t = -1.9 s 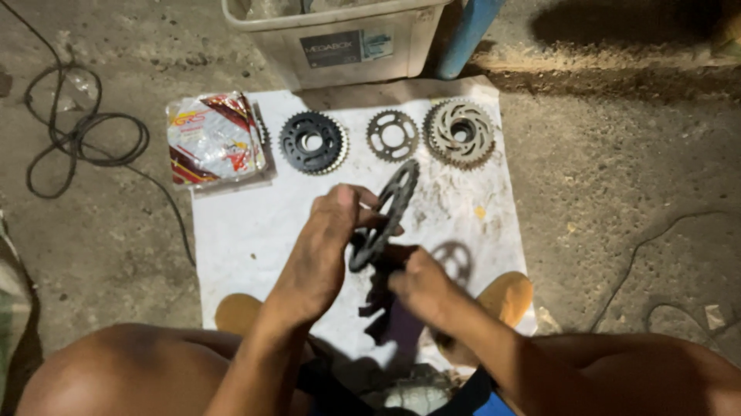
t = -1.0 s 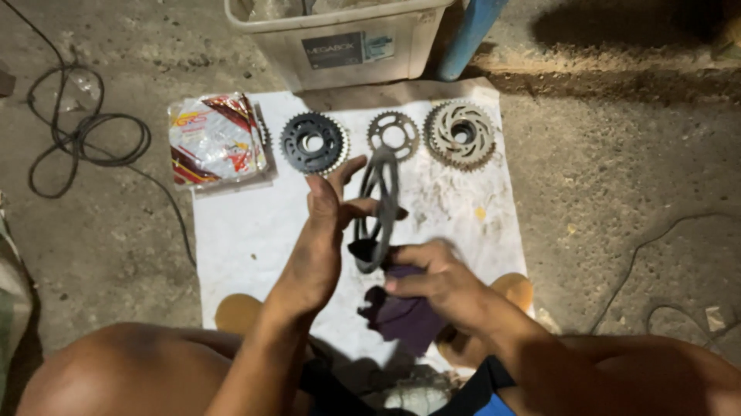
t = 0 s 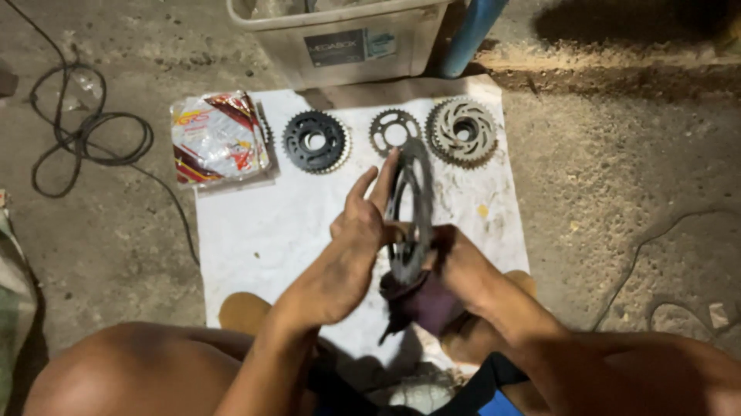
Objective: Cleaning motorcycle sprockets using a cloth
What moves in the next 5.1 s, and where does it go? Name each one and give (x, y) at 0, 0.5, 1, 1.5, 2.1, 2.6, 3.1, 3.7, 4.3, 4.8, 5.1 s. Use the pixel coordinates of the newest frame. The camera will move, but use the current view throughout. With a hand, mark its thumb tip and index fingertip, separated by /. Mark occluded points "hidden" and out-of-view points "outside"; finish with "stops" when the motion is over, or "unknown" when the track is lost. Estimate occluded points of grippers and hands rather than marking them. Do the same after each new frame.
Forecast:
black motorcycle sprocket: (409, 213) (419, 246) (406, 215) (406, 220) (397, 254) (390, 233) (383, 218) (373, 220) (360, 222) (374, 219) (370, 231)
purple cloth: (421, 302) (444, 261) (423, 307) (430, 257) (422, 277) (407, 258) (407, 306) (426, 268) (410, 221) (417, 270) (404, 244)
left hand: (373, 210)/(395, 159) (328, 201)/(363, 148) (355, 232)/(372, 162) (358, 230)/(373, 168) (332, 188)/(387, 202) (373, 196)/(401, 238) (345, 187)/(374, 198) (338, 185)/(363, 193) (314, 172)/(347, 182) (329, 188)/(364, 186) (336, 186)/(375, 192)
right hand: (407, 266)/(393, 256) (440, 247)/(413, 218) (413, 289)/(396, 284) (406, 240)/(396, 233) (413, 271)/(393, 260) (398, 278)/(377, 261) (413, 242)/(388, 209) (397, 260)/(383, 220) (417, 237)/(398, 203) (411, 233)/(405, 188) (398, 256)/(387, 203)

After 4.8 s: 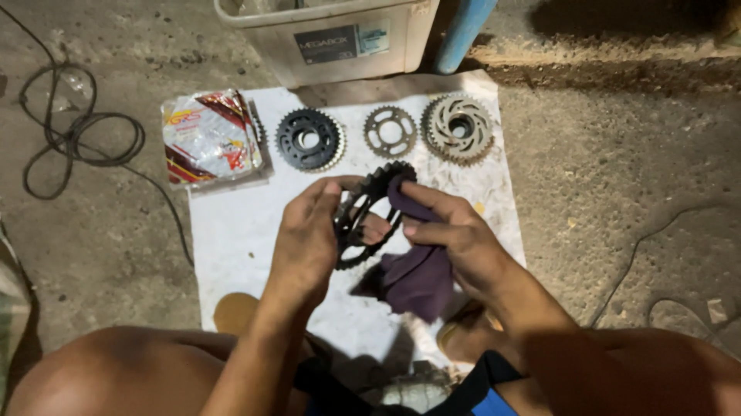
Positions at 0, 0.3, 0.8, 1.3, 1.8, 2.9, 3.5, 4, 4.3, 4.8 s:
black motorcycle sprocket: (373, 215) (369, 227) (374, 224) (356, 203) (372, 222) (365, 199) (391, 183) (386, 188) (380, 192) (383, 224)
purple cloth: (417, 266) (403, 240) (414, 243) (430, 248) (410, 257) (396, 306) (412, 266) (413, 278) (409, 257) (426, 249)
left hand: (328, 184)/(362, 182) (334, 182)/(374, 188) (321, 181)/(355, 179) (300, 171)/(337, 160) (324, 183)/(354, 192) (256, 170)/(332, 144) (300, 179)/(359, 165) (300, 176)/(386, 193) (306, 180)/(376, 220) (318, 172)/(371, 199)
right hand: (411, 229)/(404, 184) (397, 252)/(385, 199) (407, 244)/(391, 195) (426, 250)/(416, 189) (394, 254)/(379, 199) (367, 298)/(357, 266) (417, 247)/(381, 193) (405, 250)/(382, 226) (396, 248)/(375, 224) (407, 230)/(385, 190)

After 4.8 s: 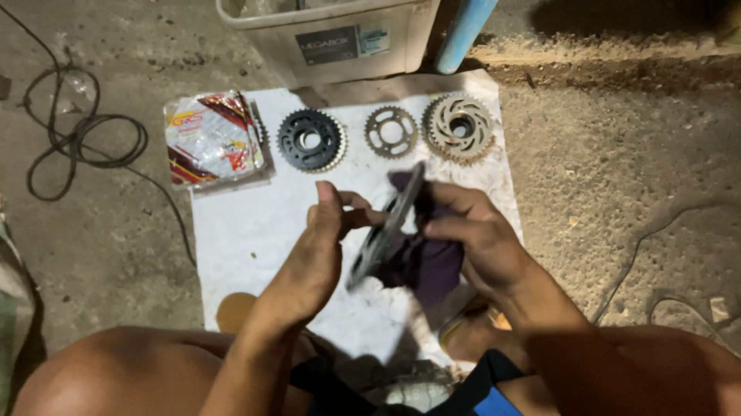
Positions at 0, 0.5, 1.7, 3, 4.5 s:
black motorcycle sprocket: (386, 228) (376, 222) (387, 232) (369, 221) (375, 219)
purple cloth: (428, 252) (396, 261) (426, 259) (442, 231) (409, 256)
left hand: (320, 176)/(373, 202) (269, 189)/(370, 180) (330, 211)/(373, 238) (315, 193)/(371, 226) (333, 201)/(377, 243)
right hand: (409, 234)/(387, 193) (397, 279)/(380, 270) (405, 233)/(394, 226) (455, 201)/(451, 165) (398, 230)/(391, 193)

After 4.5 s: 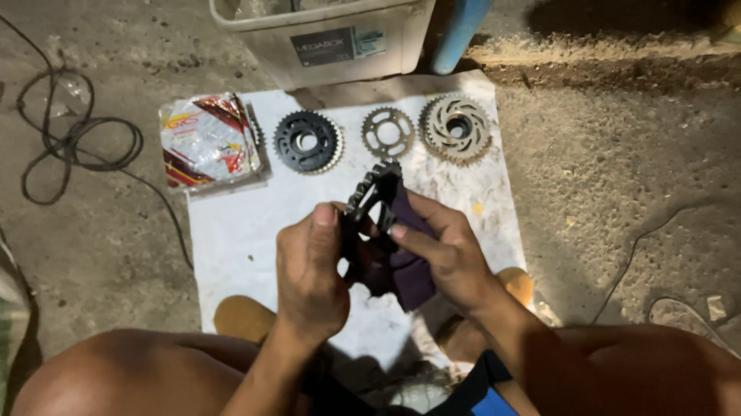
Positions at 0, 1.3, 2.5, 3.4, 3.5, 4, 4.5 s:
black motorcycle sprocket: (370, 220) (377, 203) (360, 243) (364, 217) (365, 210) (350, 209) (350, 210)
purple cloth: (405, 257) (398, 309) (381, 286) (397, 270) (402, 260) (394, 269) (403, 260)
left hand: (328, 203)/(373, 244) (309, 187)/(364, 195) (306, 197)/(363, 188) (305, 230)/(390, 229) (314, 237)/(386, 242) (325, 251)/(368, 249) (323, 254)/(365, 243)
right hand: (394, 230)/(386, 193) (381, 274)/(370, 257) (381, 304)/(360, 295) (387, 258)/(364, 248) (390, 245)/(375, 239) (399, 246)/(384, 243) (405, 258)/(374, 231)

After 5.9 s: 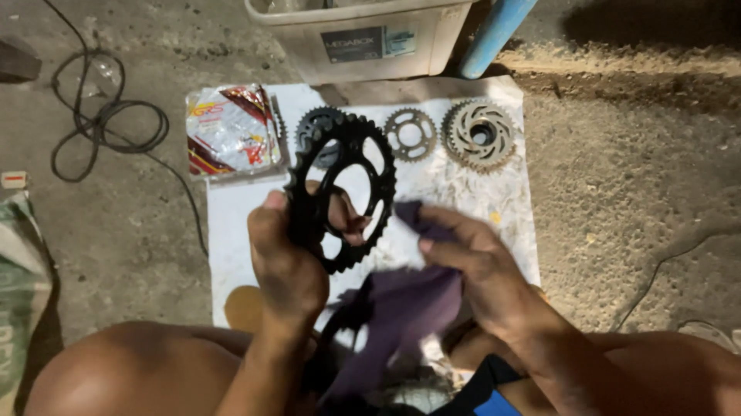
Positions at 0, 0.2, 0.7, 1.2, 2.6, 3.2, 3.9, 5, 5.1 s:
black motorcycle sprocket: (342, 193) (356, 209) (379, 227) (387, 205) (351, 226) (338, 230) (341, 222) (337, 215) (334, 213)
purple cloth: (402, 300) (433, 266) (460, 266) (453, 270) (388, 278) (406, 260) (398, 258) (369, 273) (388, 255)
left hand: (273, 196)/(339, 218) (273, 186)/(331, 204) (313, 162)/(360, 182) (277, 172)/(370, 190) (288, 202)/(345, 141) (286, 203)/(347, 147) (293, 196)/(356, 149) (312, 186)/(379, 153) (308, 185)/(377, 154)
right hand: (425, 251)/(402, 210) (441, 220)/(448, 175) (444, 197)/(436, 182) (462, 186)/(449, 177) (378, 300)/(373, 288) (403, 260)/(397, 251) (425, 267)/(400, 243) (398, 291)/(370, 276) (406, 281)/(383, 259)

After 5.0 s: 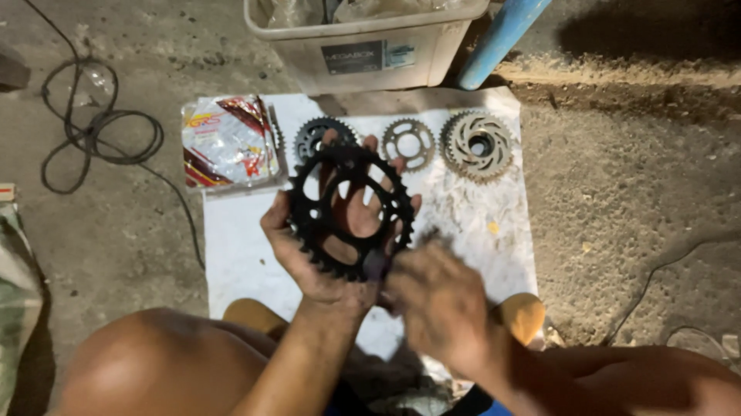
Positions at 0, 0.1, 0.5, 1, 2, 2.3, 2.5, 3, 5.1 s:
black motorcycle sprocket: (351, 213) (348, 210) (349, 212) (361, 228) (408, 249) (410, 258) (408, 260) (406, 260) (411, 249)
purple cloth: (380, 272) (397, 253) (418, 268) (405, 276) (407, 266) (418, 256) (416, 257) (427, 244) (398, 237)
left hand: (327, 183)/(394, 151) (323, 182)/(391, 153) (321, 183)/(391, 159) (331, 194)/(402, 173) (378, 197)/(450, 189) (380, 202)/(448, 194) (381, 204)/(449, 195) (378, 203)/(441, 195) (389, 197)/(443, 201)
right hand: (408, 290)/(381, 274) (415, 280)/(393, 258) (435, 260)/(420, 246) (405, 306)/(396, 292) (400, 273)/(401, 274) (416, 259)/(417, 259) (414, 270)/(418, 266) (421, 252)/(423, 250) (417, 263)/(412, 243)

